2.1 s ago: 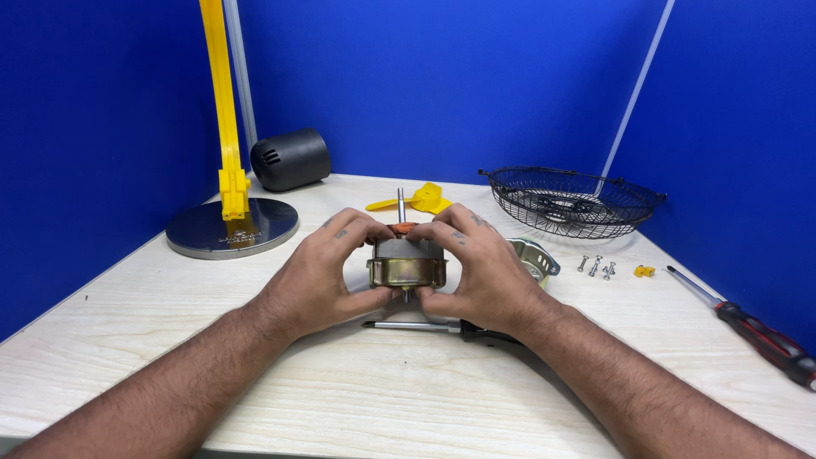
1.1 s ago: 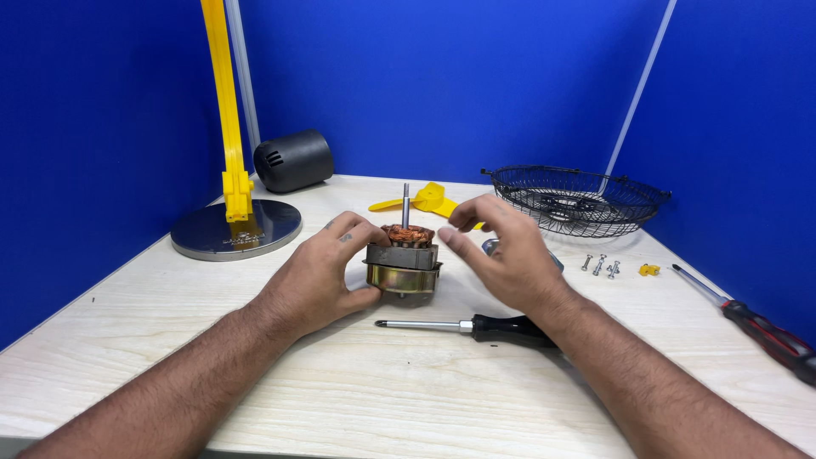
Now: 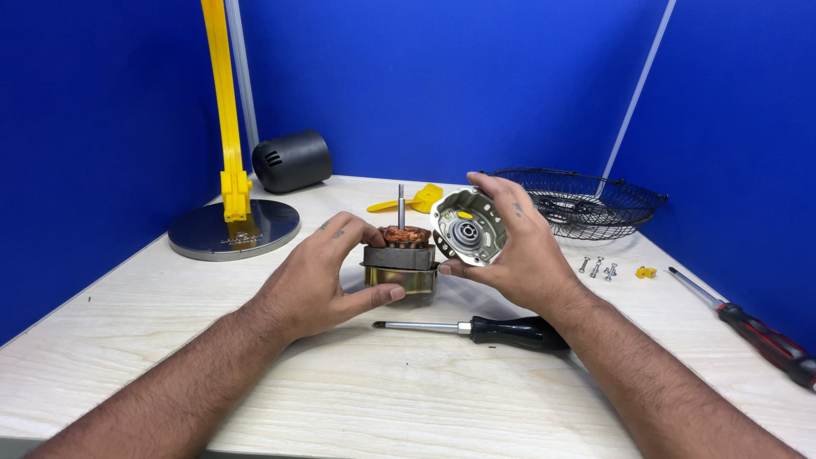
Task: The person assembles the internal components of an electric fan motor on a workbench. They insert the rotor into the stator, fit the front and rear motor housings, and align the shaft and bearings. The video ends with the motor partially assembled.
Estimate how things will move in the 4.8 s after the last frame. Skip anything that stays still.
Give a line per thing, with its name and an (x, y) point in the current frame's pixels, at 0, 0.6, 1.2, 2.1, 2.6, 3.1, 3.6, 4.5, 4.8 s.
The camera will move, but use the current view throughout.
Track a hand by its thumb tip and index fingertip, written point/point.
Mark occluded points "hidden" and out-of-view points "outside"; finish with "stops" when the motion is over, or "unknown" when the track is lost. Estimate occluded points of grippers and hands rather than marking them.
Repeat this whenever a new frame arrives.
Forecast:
motor stator with copper windings and rotor shaft: (400, 250) (390, 251) (392, 252) (416, 260) stops
silver motor housing with raised bearing hub: (468, 229) (452, 234) (447, 242) (450, 210) (446, 214) (444, 215) (444, 214) (479, 187) (451, 219)
left hand: (398, 294)/(380, 243) (385, 269)/(366, 251) (388, 239)/(371, 239) (406, 217)/(423, 206) (396, 217)/(417, 207) (397, 213)/(417, 206) (394, 209)/(419, 206) (403, 219)/(387, 186) (434, 240)/(412, 186)
right hand: (440, 273)/(466, 175) (427, 285)/(449, 179) (422, 298)/(455, 180) (445, 265)/(498, 160) (442, 269)/(491, 163) (443, 267)/(491, 161) (441, 267)/(490, 158) (535, 189)/(460, 206) (517, 191)/(437, 240)

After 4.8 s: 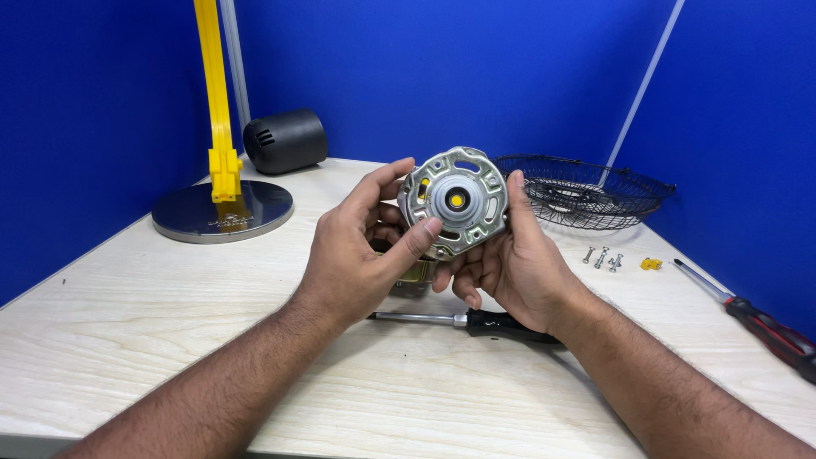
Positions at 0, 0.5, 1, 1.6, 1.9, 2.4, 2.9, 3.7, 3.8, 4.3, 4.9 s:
motor stator with copper windings and rotor shaft: (389, 242) (389, 242) (389, 242) (389, 242) (389, 242) (389, 242) (389, 242) (389, 242) (389, 242) (392, 234) (407, 236)
silver motor housing with raised bearing hub: (453, 201) (450, 208) (449, 205) (432, 186) (429, 189) (428, 194) (428, 194) (441, 179) (451, 178) (517, 158) (500, 171)
left hand: (432, 224)/(410, 167) (449, 240)/(408, 190) (450, 242)/(408, 184) (436, 219)/(387, 172) (415, 206)/(382, 178) (416, 213)/(384, 182) (412, 217)/(385, 181) (412, 203)/(405, 171) (400, 192)/(410, 173) (419, 223)/(353, 184) (410, 297)/(400, 212)
right hand: (519, 175)/(434, 225) (516, 175)/(442, 234) (516, 176)/(443, 224) (456, 217)/(459, 177) (444, 233)/(462, 176) (434, 250)/(455, 179) (435, 246)/(457, 174) (443, 230)/(477, 159) (449, 224)/(481, 157) (545, 163)/(499, 178) (546, 171)/(480, 186)

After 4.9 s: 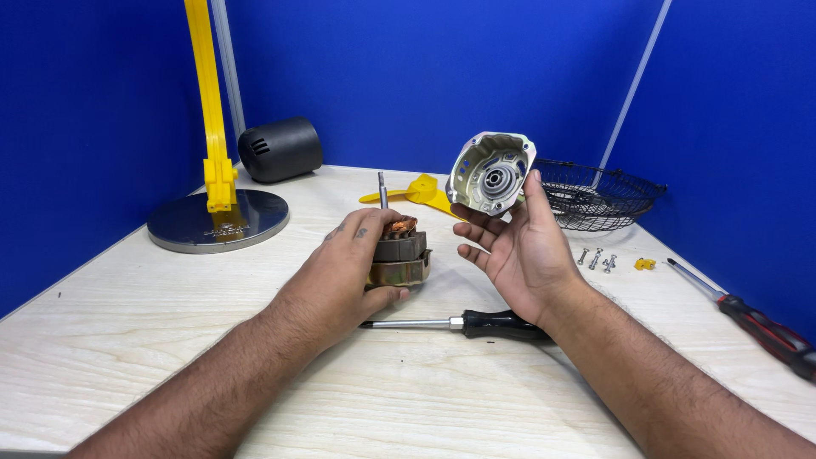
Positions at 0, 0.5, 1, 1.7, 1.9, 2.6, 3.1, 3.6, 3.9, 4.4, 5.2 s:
motor stator with copper windings and rotor shaft: (399, 240) (373, 226) (373, 219) (368, 214) (368, 214) (367, 213) (367, 212) (337, 213) (336, 214) (340, 212) (375, 224)
silver motor housing with raised bearing hub: (492, 173) (488, 172) (487, 175) (481, 178) (481, 178) (479, 177) (478, 175) (486, 168) (470, 184) (445, 241) (456, 248)
brass-coloured motor housing: (400, 270) (397, 253) (385, 242) (378, 235) (378, 235) (377, 233) (379, 235) (368, 228) (366, 228) (366, 228) (392, 243)
black-handled screwdriver: (463, 324) (463, 324) (463, 324) (463, 324) (463, 324) (463, 324) (463, 324) (463, 324) (472, 320) (485, 317) (444, 315)
left hand: (405, 300)/(394, 216) (394, 252)/(365, 213) (368, 220)/(353, 227) (355, 211)/(350, 231) (355, 210)/(350, 231) (354, 210)/(351, 231) (362, 216)/(345, 225) (362, 219)/(327, 208) (362, 219)/(323, 209) (349, 211)/(326, 215) (402, 265)/(364, 207)
right hand: (537, 172)/(473, 188) (534, 171)/(467, 188) (531, 173)/(464, 191) (526, 176)/(460, 196) (525, 176)/(461, 196) (527, 176)/(457, 196) (520, 174)/(463, 189) (527, 174)/(463, 181) (469, 193)/(478, 166) (439, 266)/(448, 219) (381, 294)/(425, 201)

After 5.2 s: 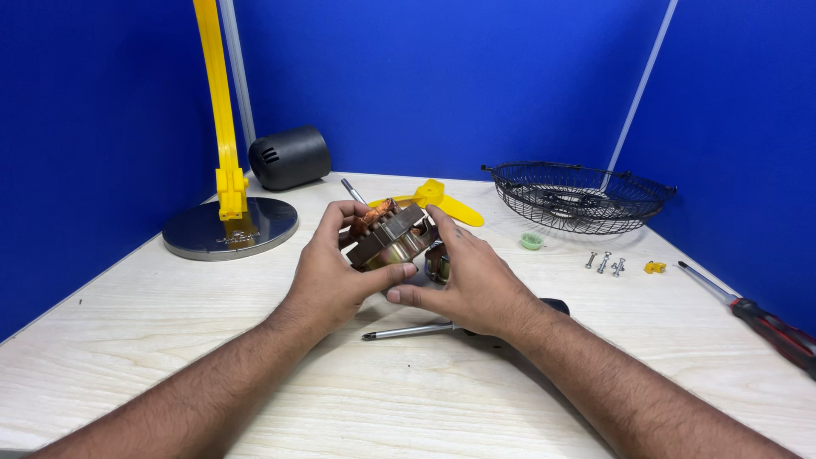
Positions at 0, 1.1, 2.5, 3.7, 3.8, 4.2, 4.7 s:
motor stator with copper windings and rotor shaft: (383, 232) (381, 248) (384, 274) (381, 257) (379, 256) (361, 244) (359, 244)
brass-coloured motor housing: (399, 251) (411, 252) (416, 231) (464, 182) (506, 177) (515, 229) (515, 257)
black-handled screwdriver: (462, 325) (462, 325) (462, 325) (462, 325) (462, 325) (462, 325) (442, 321)
left hand: (410, 272)/(372, 215) (377, 221)/(364, 228) (367, 221)/(410, 243) (363, 218)/(392, 239) (360, 217)/(384, 240) (337, 210)/(366, 227) (334, 209)/(363, 226)
right hand: (390, 301)/(432, 208) (406, 291)/(423, 200) (404, 261)/(430, 205) (484, 203)/(497, 168) (532, 170)/(523, 158) (501, 228)/(528, 210) (500, 263)/(526, 239)

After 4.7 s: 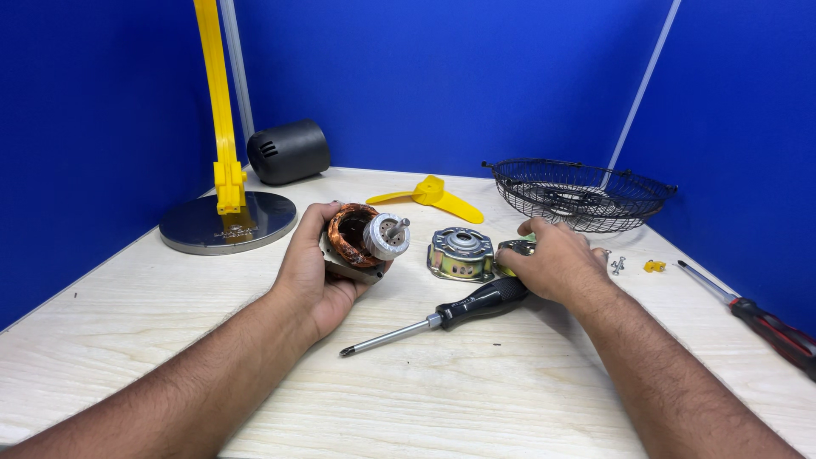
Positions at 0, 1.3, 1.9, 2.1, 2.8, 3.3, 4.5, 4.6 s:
motor stator with copper windings and rotor shaft: (358, 240) (343, 239) (341, 239) (340, 238) (342, 239) (341, 240) (354, 243) (358, 244)
silver motor housing with raised bearing hub: (460, 254) (402, 218) (395, 222) (398, 226) (399, 223) (398, 228) (398, 246) (398, 248)
brass-coloured motor housing: (515, 254) (541, 268) stops
left hand: (333, 204)/(363, 222) (329, 203)/(361, 218) (331, 204)/(361, 218) (325, 203)/(355, 217) (331, 204)/(360, 221) (334, 205)/(358, 223) (351, 213)/(359, 229) (358, 216)/(363, 229)
right hand: (500, 259)/(526, 237) (390, 264)/(421, 178) (388, 266)/(413, 181) (390, 270)/(415, 181) (388, 270)/(415, 183) (386, 274)/(420, 184) (388, 298)/(413, 207) (387, 298)/(419, 216)

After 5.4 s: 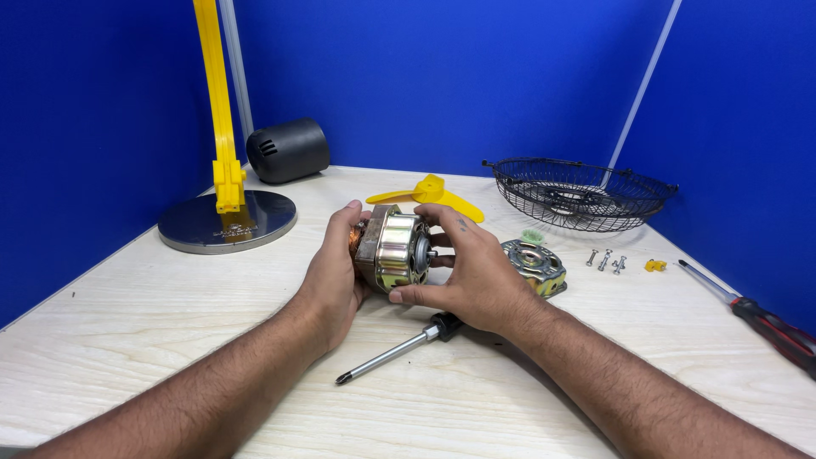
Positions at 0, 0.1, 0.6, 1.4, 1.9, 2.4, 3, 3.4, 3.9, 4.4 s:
motor stator with copper windings and rotor shaft: (369, 245) (373, 243) (418, 248) (422, 241) (417, 241) (415, 242) (418, 244) (415, 246) (400, 241) (388, 250)
silver motor housing with raised bearing hub: (403, 250) (406, 248) (435, 264) (428, 282) (427, 278) (427, 276) (385, 263) (375, 257) (366, 255) (371, 260)
brass-coloured motor housing: (535, 268) (535, 268) (535, 268) (535, 268) (535, 268) (535, 268) (513, 252) (511, 249) (447, 207) (426, 224)
black-handled screwdriver: (437, 330) (437, 330) (437, 330) (437, 330) (437, 330) (437, 330) (437, 330) (454, 317) stops
left hand: (349, 208)/(378, 223) (354, 207)/(382, 216) (406, 227)/(403, 195) (405, 238)/(375, 166) (425, 286)/(388, 225) (414, 285)/(380, 217) (422, 293)/(386, 213) (416, 294)/(384, 223) (407, 292)/(367, 217) (414, 293)/(376, 209)
right hand: (392, 300)/(420, 209) (390, 299)/(421, 211) (392, 310)/(419, 202) (423, 294)/(436, 207) (436, 275)/(446, 208) (454, 240)/(448, 222) (492, 257)/(523, 226) (498, 259)/(528, 218) (439, 219)/(472, 178) (409, 242)/(443, 184)

